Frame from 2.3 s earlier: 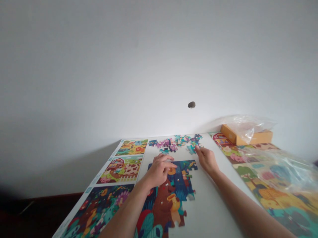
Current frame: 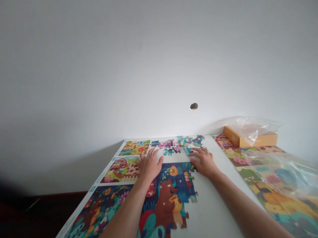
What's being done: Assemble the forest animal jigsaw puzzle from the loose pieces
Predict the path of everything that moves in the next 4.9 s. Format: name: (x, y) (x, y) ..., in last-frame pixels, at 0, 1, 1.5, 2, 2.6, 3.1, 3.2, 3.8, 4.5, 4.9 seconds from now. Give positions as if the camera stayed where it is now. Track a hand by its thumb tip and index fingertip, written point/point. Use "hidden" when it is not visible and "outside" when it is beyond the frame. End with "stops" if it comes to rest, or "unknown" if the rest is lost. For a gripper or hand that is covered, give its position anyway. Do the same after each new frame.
dark blue edge puzzle piece: (155, 143) (155, 143) (155, 143) (155, 143) (155, 143) (155, 143) (155, 143) (155, 143) (156, 152) (181, 161)
left hand: (162, 157)/(160, 151) (165, 157)/(160, 149) (166, 159)/(159, 150) (166, 159)/(160, 148) (164, 160)/(161, 149) (164, 160)/(161, 150) (165, 159)/(160, 150) (165, 158)/(160, 149) (156, 154)/(153, 144) (177, 161)/(178, 147)
right hand: (192, 159)/(189, 156) (192, 160)/(189, 155) (191, 161)/(188, 155) (191, 160)/(188, 155) (191, 160)/(188, 155) (191, 160)/(188, 156) (191, 160)/(188, 155) (191, 159)/(188, 155) (199, 153)/(194, 149) (185, 165)/(180, 156)

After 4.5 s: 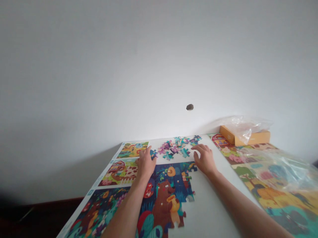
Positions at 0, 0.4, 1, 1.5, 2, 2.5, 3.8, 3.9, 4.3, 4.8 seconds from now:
dark blue edge puzzle piece: (154, 154) (178, 161) (192, 156) (197, 161) (198, 162) (197, 163) (194, 164) stops
left hand: (153, 155)/(151, 146) (175, 162)/(175, 148) (179, 187)/(180, 166) (178, 187)/(180, 167) (178, 187)/(183, 170) (178, 186)/(186, 171) (177, 183)/(185, 172) (176, 174)/(182, 167) (167, 162)/(169, 159) (168, 162)/(169, 158)
right hand: (196, 153)/(191, 150) (181, 165)/(177, 157) (196, 155)/(191, 153) (201, 160)/(196, 160) (200, 161)/(200, 155) (195, 160)/(203, 152) (196, 160)/(194, 162) (193, 158)/(191, 158) (190, 158)/(188, 156) (191, 155)/(192, 151)

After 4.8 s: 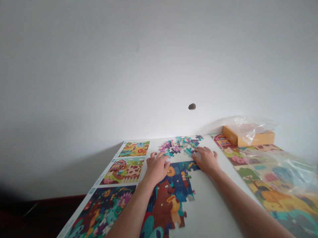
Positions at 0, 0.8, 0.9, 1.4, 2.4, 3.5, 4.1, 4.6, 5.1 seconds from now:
left hand: (169, 162)/(170, 158) (172, 164)/(171, 156) (172, 164)/(170, 156) (172, 164)/(170, 155) (173, 164)/(175, 156) (173, 164)/(174, 157) (173, 165)/(174, 148) (174, 164)/(176, 146) (174, 162)/(175, 149)
right hand: (193, 155)/(194, 151) (185, 162)/(185, 153) (185, 162)/(185, 154) (191, 150)/(190, 152) (179, 161)/(177, 151) (183, 158)/(181, 151) (184, 154)/(180, 149) (181, 155)/(179, 152) (179, 162)/(177, 150)

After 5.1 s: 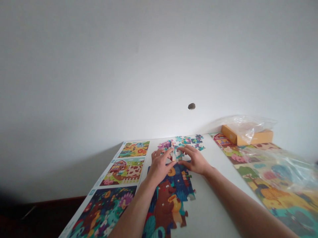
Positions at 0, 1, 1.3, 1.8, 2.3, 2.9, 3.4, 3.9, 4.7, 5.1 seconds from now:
left hand: (174, 162)/(175, 149) (176, 161)/(173, 151) (175, 160)/(172, 151) (168, 160)/(170, 158) (169, 161)/(170, 159) (169, 160)/(170, 159) (170, 161)/(171, 159) (172, 163)/(173, 153) (173, 163)/(176, 148) (173, 159)/(173, 145)
right hand: (179, 162)/(177, 149) (181, 159)/(179, 150) (182, 158)/(180, 149) (192, 147)/(195, 149) (195, 147)/(196, 148) (182, 157)/(182, 155) (185, 156)/(183, 155) (187, 154)/(183, 150) (183, 156)/(177, 149) (183, 155)/(177, 144)

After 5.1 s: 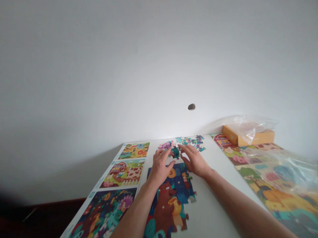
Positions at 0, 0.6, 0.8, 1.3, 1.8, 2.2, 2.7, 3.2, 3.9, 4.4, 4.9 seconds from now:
dark teal puzzle piece: (175, 153) (175, 154) (175, 154) (175, 153) (176, 154) (177, 155) (185, 176) (187, 194) (191, 205) (193, 205) (193, 207)
left hand: (173, 161)/(173, 146) (172, 159)/(173, 148) (172, 159)/(173, 148) (171, 159)/(174, 148) (171, 159)/(174, 149) (172, 160)/(174, 150) (175, 170)/(181, 160) (175, 169)/(181, 162) stops
right hand: (183, 156)/(177, 145) (182, 158)/(177, 148) (182, 158)/(177, 149) (182, 159)/(178, 148) (182, 160)/(179, 149) (183, 161)/(180, 151) (192, 188)/(189, 170) (195, 202)/(187, 183) (195, 211)/(188, 193) (197, 209)/(186, 192) (198, 209)/(189, 195)

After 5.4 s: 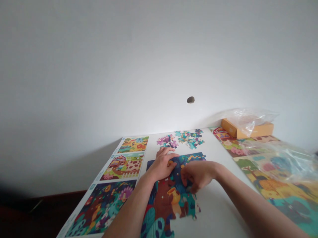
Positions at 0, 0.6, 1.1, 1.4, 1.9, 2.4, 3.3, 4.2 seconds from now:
left hand: (175, 163)/(180, 157) (175, 163)/(180, 157) (175, 163)/(180, 157) (175, 163)/(180, 157) (175, 163)/(180, 157) (175, 163)/(180, 158) (170, 156)/(171, 152) (171, 157)/(171, 152)
right hand: (195, 198)/(186, 188) (192, 197)/(190, 190) (191, 200)/(190, 188) (190, 199)/(192, 188) (189, 201)/(191, 188) (190, 195)/(191, 185) (193, 147)/(194, 143) (190, 147)/(191, 146)

